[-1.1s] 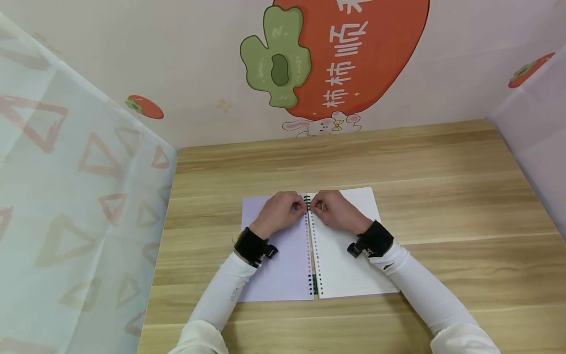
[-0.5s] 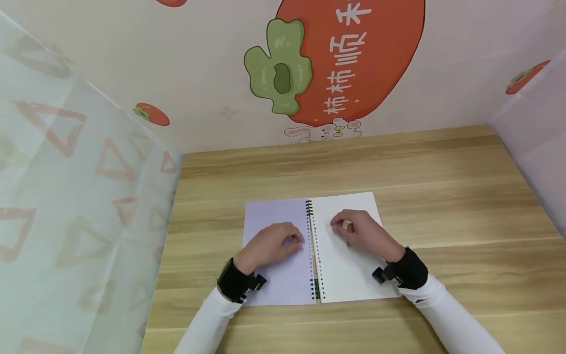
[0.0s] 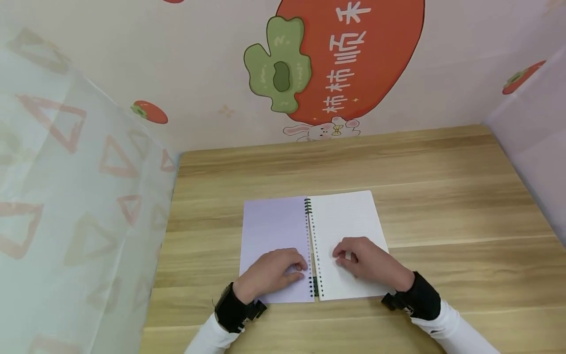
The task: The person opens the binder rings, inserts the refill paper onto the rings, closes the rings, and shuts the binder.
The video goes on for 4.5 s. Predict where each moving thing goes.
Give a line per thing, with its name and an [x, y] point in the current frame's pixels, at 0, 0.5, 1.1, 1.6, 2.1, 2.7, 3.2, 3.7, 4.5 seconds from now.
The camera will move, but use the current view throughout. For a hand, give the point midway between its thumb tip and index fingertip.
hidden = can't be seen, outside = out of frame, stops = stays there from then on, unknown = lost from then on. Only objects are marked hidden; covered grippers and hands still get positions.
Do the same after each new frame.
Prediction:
left hand: [300, 275] [302, 285] [306, 281] [310, 280] [310, 280] [308, 287] [311, 298] [303, 285] [238, 260]
right hand: [332, 261] [324, 276] [316, 280] [313, 279] [313, 279] [318, 284] [318, 297] unknown

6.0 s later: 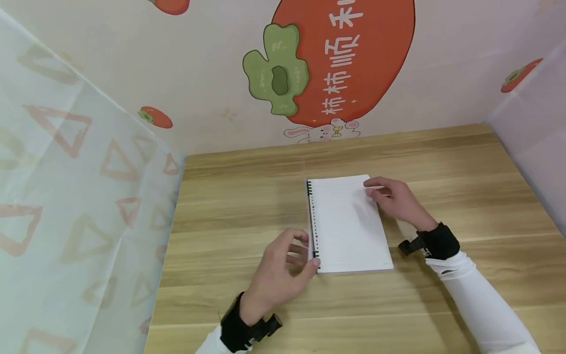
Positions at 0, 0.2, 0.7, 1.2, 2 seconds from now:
left hand: [311, 253] [336, 252] [373, 257] [328, 239] [313, 234]
right hand: [362, 190] [365, 178] [363, 178] [370, 183] [371, 201]

